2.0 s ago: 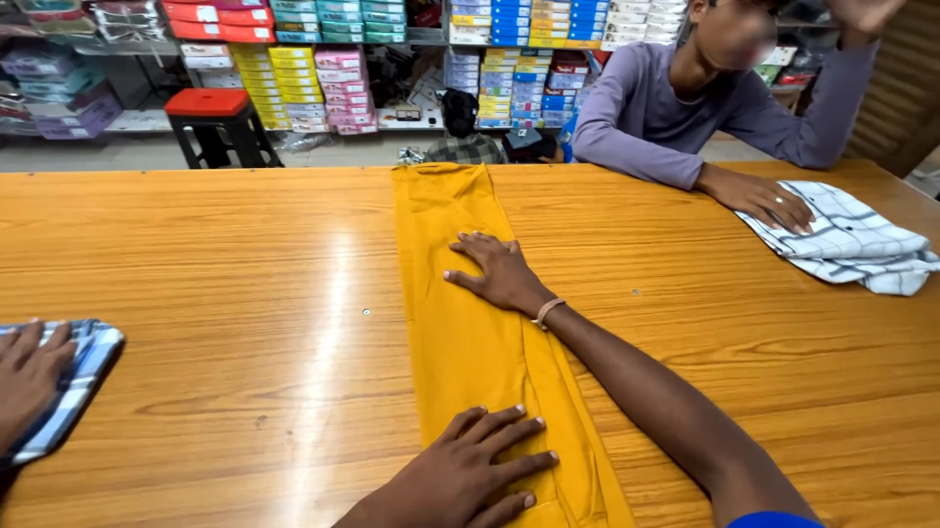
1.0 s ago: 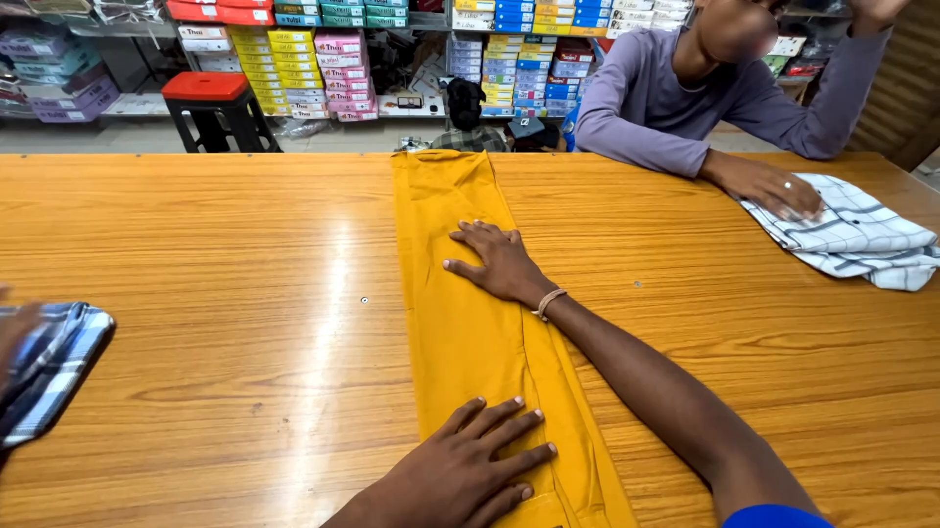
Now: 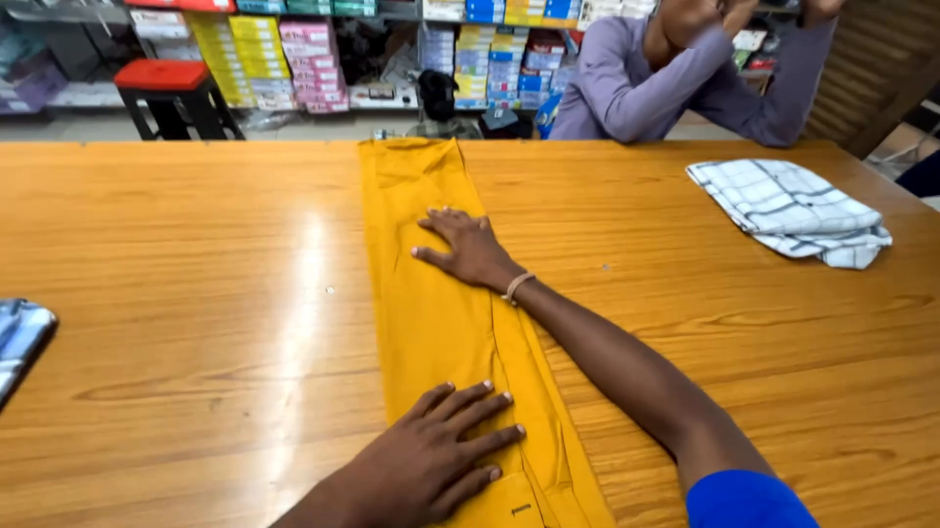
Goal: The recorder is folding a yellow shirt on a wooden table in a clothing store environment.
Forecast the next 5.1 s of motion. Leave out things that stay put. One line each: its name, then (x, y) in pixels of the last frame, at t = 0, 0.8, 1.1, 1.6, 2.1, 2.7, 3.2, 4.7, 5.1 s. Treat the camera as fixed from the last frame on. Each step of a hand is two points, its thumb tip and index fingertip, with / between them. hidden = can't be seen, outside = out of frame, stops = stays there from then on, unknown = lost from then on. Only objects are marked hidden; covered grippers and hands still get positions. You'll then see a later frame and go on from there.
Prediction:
left hand: (492, 473)/(516, 427) (496, 474)/(520, 428) (495, 477)/(519, 431) (495, 477)/(519, 431) (498, 478)/(521, 432) (495, 480)/(518, 433) (496, 479)/(518, 433) (508, 510)/(524, 422) (495, 469)/(503, 397)

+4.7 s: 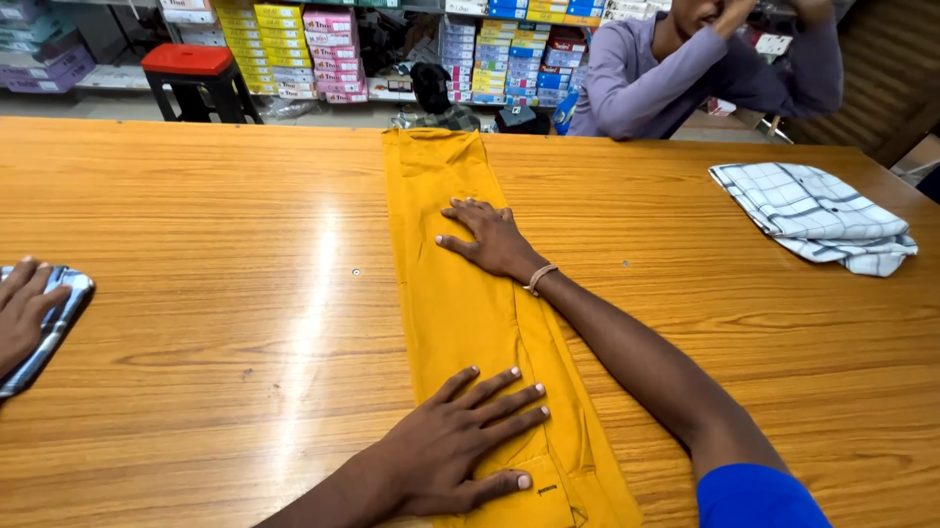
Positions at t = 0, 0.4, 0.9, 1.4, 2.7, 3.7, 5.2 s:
left hand: (527, 483)/(544, 406) (515, 446)/(524, 381) (521, 471)/(530, 390) outside/(595, 489) (522, 527)/(548, 417) (487, 405)/(487, 355) (528, 469)/(522, 387)
right hand: (439, 243)/(447, 214) (439, 241)/(447, 213) (439, 246)/(445, 213) (438, 244)/(445, 216) (412, 262)/(432, 215) stops

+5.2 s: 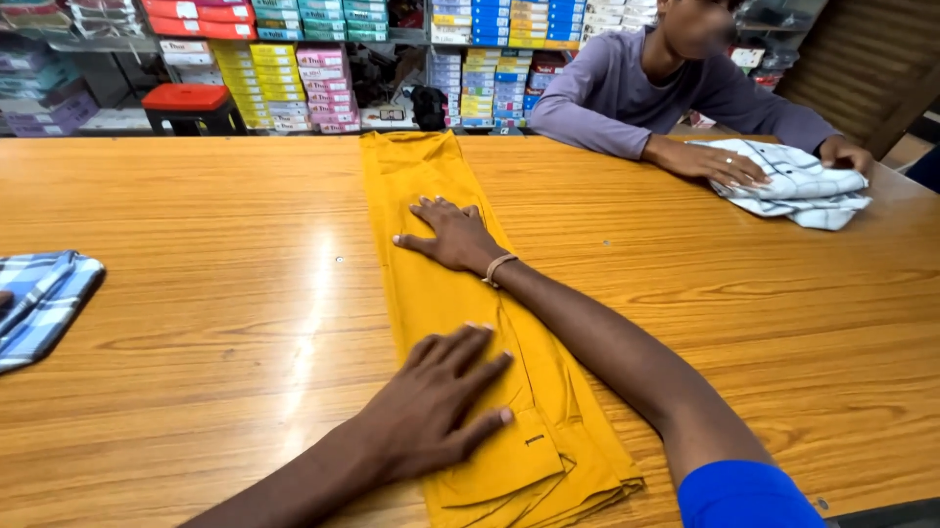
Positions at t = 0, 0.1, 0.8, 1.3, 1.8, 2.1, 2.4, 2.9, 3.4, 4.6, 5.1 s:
left hand: (510, 426)/(503, 353) (528, 467)/(532, 384) (509, 437)/(510, 363) outside/(566, 443) (500, 416)/(501, 345) (519, 474)/(530, 380) (523, 488)/(538, 393) (523, 487)/(537, 388) (528, 480)/(539, 380) (541, 463)/(560, 435) (484, 410)/outside
right hand: (396, 244)/(415, 207) (397, 243)/(414, 207) (396, 249)/(414, 212) (401, 242)/(417, 208) (400, 244)/(417, 209) (399, 244)/(416, 211) (413, 251)/(425, 238) (390, 298)/(396, 244) (379, 235)/(392, 194) (381, 246)/(396, 210) (379, 244)/(394, 208)

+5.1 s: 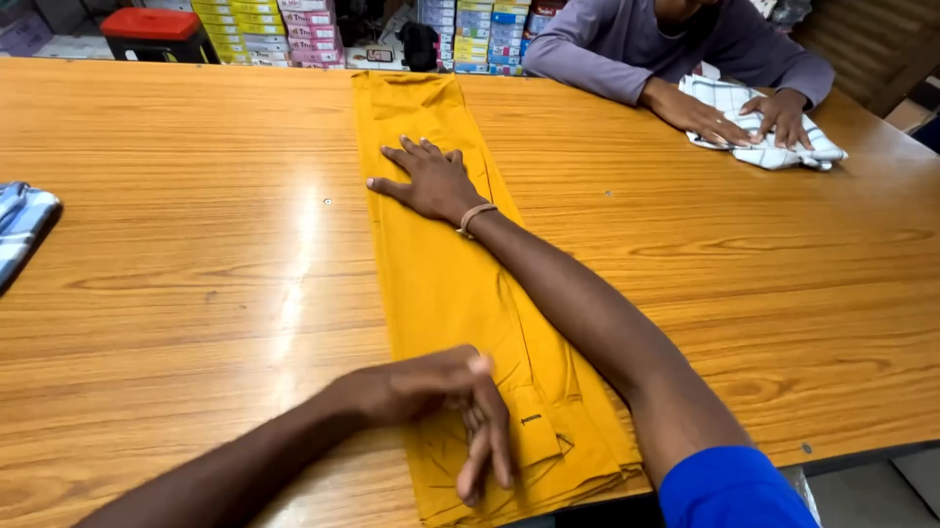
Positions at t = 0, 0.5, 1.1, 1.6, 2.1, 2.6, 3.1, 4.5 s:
left hand: (486, 359)/(495, 474) (323, 187)/(428, 154) (521, 411)/(543, 347) (525, 408)/(549, 344) (524, 408)/(549, 344) (522, 411)/(547, 344) (522, 410)/(546, 344) (521, 388)/(521, 306)

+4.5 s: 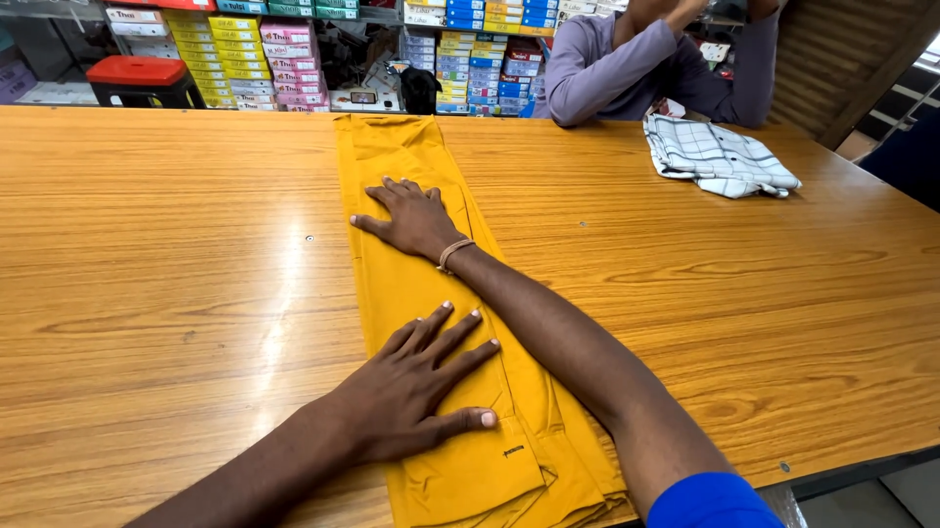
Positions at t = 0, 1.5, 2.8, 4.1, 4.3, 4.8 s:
left hand: (492, 421)/(491, 340) (484, 414)/(484, 336) (481, 395)/(471, 336) (518, 488)/(545, 428) (523, 482)/(549, 420) (513, 429)/(531, 375)
right hand: (353, 223)/(370, 188) (341, 199)/(361, 166) (345, 195)/(368, 168) stops

